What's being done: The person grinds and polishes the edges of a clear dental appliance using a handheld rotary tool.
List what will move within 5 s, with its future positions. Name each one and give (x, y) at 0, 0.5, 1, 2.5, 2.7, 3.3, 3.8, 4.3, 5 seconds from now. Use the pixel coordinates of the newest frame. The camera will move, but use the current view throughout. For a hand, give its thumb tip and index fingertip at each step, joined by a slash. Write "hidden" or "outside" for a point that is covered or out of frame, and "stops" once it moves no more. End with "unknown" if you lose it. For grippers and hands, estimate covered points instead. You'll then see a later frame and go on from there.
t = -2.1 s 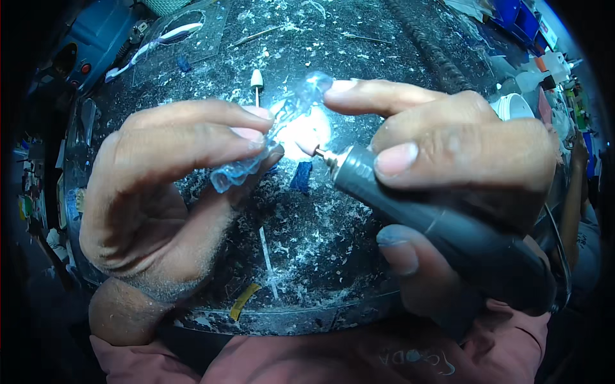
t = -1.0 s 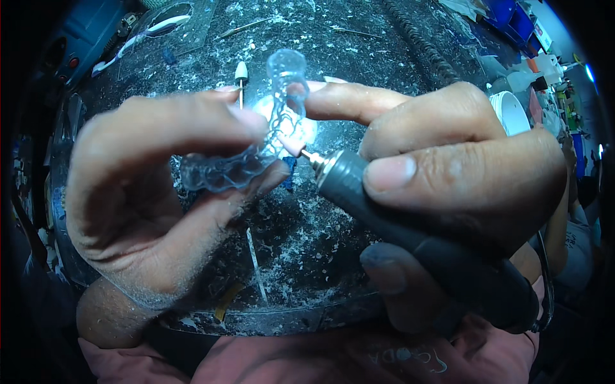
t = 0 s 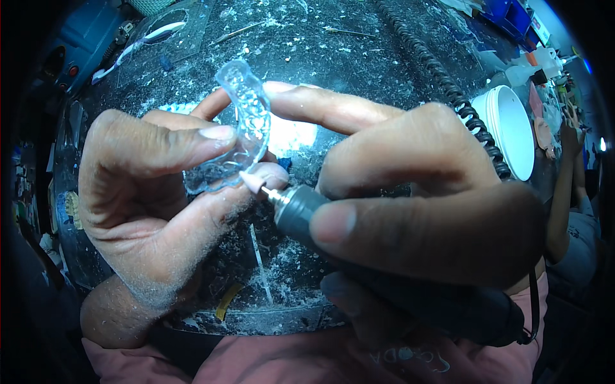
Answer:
clear dental appliance: (252, 134) (256, 133) (252, 137) (261, 136) (271, 134) (268, 130) (286, 138) (282, 135) (260, 155)
gray rotary handpiece: (404, 278) (406, 283) (412, 283) (415, 302) (412, 296) (420, 279) (420, 281) hidden hidden
pink cone grinding bur: (256, 182) (261, 180) (266, 175) (264, 202) (267, 206) (274, 205) (277, 211) hidden hidden
left hand: (247, 185)/(209, 148) (250, 195)/(208, 147) (263, 199)/(206, 148) (264, 206)/(258, 141) (265, 213)/(273, 154) (245, 188)/(290, 157) (230, 192)/(293, 172) (228, 193)/(286, 173) (251, 197)/(256, 154)
right hand: (341, 263)/(312, 206) (343, 272)/(315, 221) (342, 273)/(314, 222) (351, 284)/(333, 215) (351, 285)/(334, 199) (360, 300)/(345, 217) (360, 302)/(323, 228) unknown

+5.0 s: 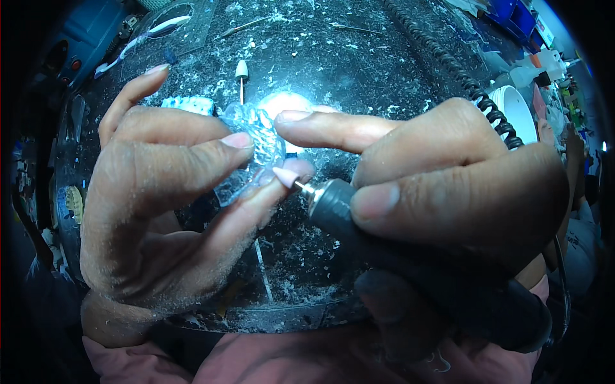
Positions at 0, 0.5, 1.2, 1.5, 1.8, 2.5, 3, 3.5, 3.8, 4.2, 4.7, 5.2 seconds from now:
clear dental appliance: (261, 149) (261, 145) (255, 151) (255, 154) (255, 152) (257, 150) (258, 150) (259, 141) (317, 102) (312, 95) (262, 55) (178, 58)
gray rotary handpiece: hidden hidden hidden hidden hidden hidden hidden hidden (471, 191) (455, 209) (454, 150) (439, 230)
left hand: (252, 192)/(258, 146) (263, 202)/(255, 161) (250, 191)/(240, 159) (252, 197)/(234, 159) (247, 195)/(244, 167) (263, 203)/(242, 161) (256, 189)/(241, 157) (267, 196)/(240, 152) (277, 155)/(290, 102) (265, 138)/(262, 112) (225, 92)/(223, 81) (339, 175)/(403, 105)

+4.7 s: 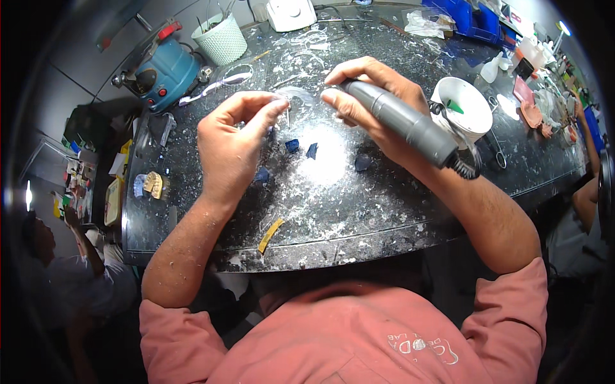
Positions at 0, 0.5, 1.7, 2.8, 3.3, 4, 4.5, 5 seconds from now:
clear dental appliance: (299, 95) (258, 94) stops
gray rotary handpiece: (399, 119) (392, 155) (322, 116) (291, 97) (290, 89) (331, 129) (392, 110) (392, 113)
white bullet-shaped polishing bit: (288, 104) (288, 104) (288, 104) (277, 7) (267, 24) (281, 82) (292, 126) (312, 99)
left hand: (282, 109)/(280, 105) (338, 142)/(345, 95) (346, 142)/(340, 164) (289, 98)/(311, 137) (292, 101)/(310, 139) (310, 118)/(300, 97) (292, 20)/(279, 6) (277, 8)/(282, 18)
right hand: (335, 98)/(336, 81) (353, 110)/(361, 156) (309, 59)/(317, 65) (294, 12)/outside (277, 36)/(272, 18) (326, 92)/(354, 156) (339, 128)/(324, 118) (337, 117)/(328, 107)

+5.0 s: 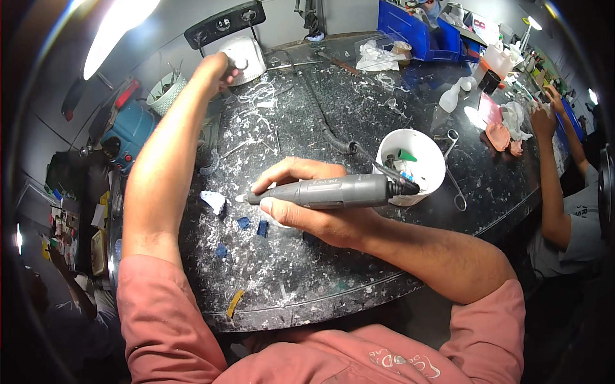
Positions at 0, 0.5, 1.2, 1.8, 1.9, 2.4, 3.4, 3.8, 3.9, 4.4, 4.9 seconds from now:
clear dental appliance: (211, 163) (211, 163) (235, 175) (261, 187) (265, 189) (285, 210) (255, 180) (258, 171) (256, 176) (256, 168) (251, 171)
gray rotary handpiece: (327, 193) (326, 191) (342, 166) (335, 187) (336, 185) (329, 197) (326, 223) (303, 251) (298, 259) (307, 252) (306, 258)
white bullet-shaped polishing bit: (242, 199) (242, 197) (254, 146) (252, 146) (256, 147) (248, 159) (240, 186) (236, 193) (225, 207) (238, 187) (232, 203)
white control box knob: (240, 63) (243, 67) (231, 77) (231, 77) hidden hidden hidden hidden hidden hidden hidden
left hand: (228, 58)/(234, 69) (246, 66)/(229, 68) (218, 170)/(207, 161) (239, 197)/(255, 191) (245, 206)/(260, 194) (275, 240)/(274, 212) (243, 203)/(237, 193) (242, 214)/(236, 195) (242, 215)/(235, 197) (240, 212)/(234, 192) (235, 212)/(232, 188)
right hand: (270, 209)/(264, 194) (273, 207)/(267, 189) (295, 157)/(287, 138) (279, 190)/(277, 160) (281, 190)/(279, 161) (285, 199)/(276, 170) (289, 207)/(279, 176) (271, 243)/(259, 217) (269, 245)/(259, 222) (269, 251)/(255, 225) (273, 254)/(259, 228)

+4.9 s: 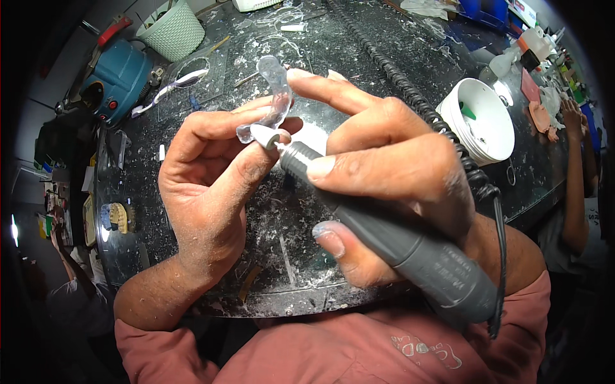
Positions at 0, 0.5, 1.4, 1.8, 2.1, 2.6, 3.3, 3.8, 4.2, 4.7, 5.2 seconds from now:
clear dental appliance: (280, 99) (281, 100) (297, 117) hidden hidden hidden (285, 135) (277, 134) (235, 177) (255, 162) (276, 147)
gray rotary handpiece: (392, 235) (390, 230) (413, 181) (397, 208) (392, 210) (386, 225) (392, 234) (387, 246) (395, 234) (392, 241) (389, 220)
white bullet-shaped polishing bit: (265, 136) (263, 123) (284, 80) (276, 119) (274, 120) (275, 121) (277, 125) (267, 150) (272, 134) (272, 139) (278, 119)
left hand: (262, 155)/(258, 117) (272, 151)/(259, 124) (285, 146)/(291, 102) (286, 154)/(294, 120) (285, 154)/(291, 128) (276, 150)/(282, 124) (277, 153)/(277, 122) (274, 163)/(271, 130) (274, 165)/(271, 130) (279, 166)/(271, 133) (284, 165)/(264, 134)
right hand: (324, 223)/(323, 183) (321, 216)/(324, 185) (341, 172)/(363, 102) (339, 176)/(349, 131) (327, 178)/(327, 148) (317, 196)/(322, 166) (330, 205)/(325, 160) (329, 209)/(328, 167) (335, 204)/(339, 159) (324, 207)/(325, 193) (333, 210)/(353, 147)

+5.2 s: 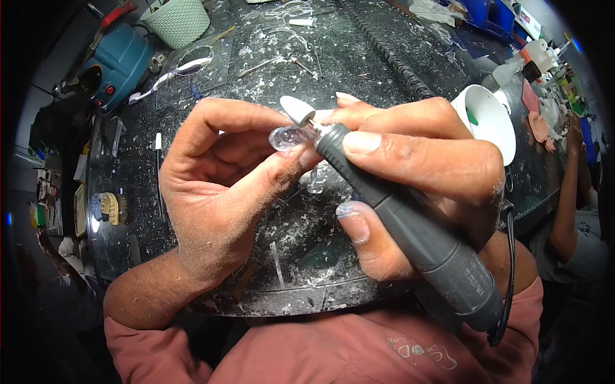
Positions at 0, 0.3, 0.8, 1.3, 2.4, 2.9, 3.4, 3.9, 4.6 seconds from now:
clear dental appliance: (291, 140) (290, 129) (278, 132) (288, 131) (284, 129) (289, 141) (285, 147) (284, 146) (279, 143)
gray rotary handpiece: (408, 223) (402, 242) (424, 226) (429, 220) (444, 191) (443, 187) (423, 210) (436, 206) (424, 211)
white bullet-shaped polishing bit: (298, 110) (277, 138) (289, 150) (301, 141) (309, 122) (314, 126) (303, 134) (322, 129) (305, 134)
left hand: (296, 160)/(276, 126) (285, 157)/(261, 132) (281, 153)/(267, 123) (278, 157)/(274, 122) (272, 147)/(258, 130) (260, 151)/(269, 141) (264, 166)/(277, 158) (268, 159)/(265, 153) (265, 160)/(263, 157)
right hand: (347, 210)/(380, 145) (335, 219)/(349, 167) (345, 226)/(353, 150) (362, 227)/(374, 145) (379, 185)/(373, 115) (379, 184)/(370, 104) (362, 207)/(366, 135) (377, 199)/(375, 110) (362, 207)/(361, 139)

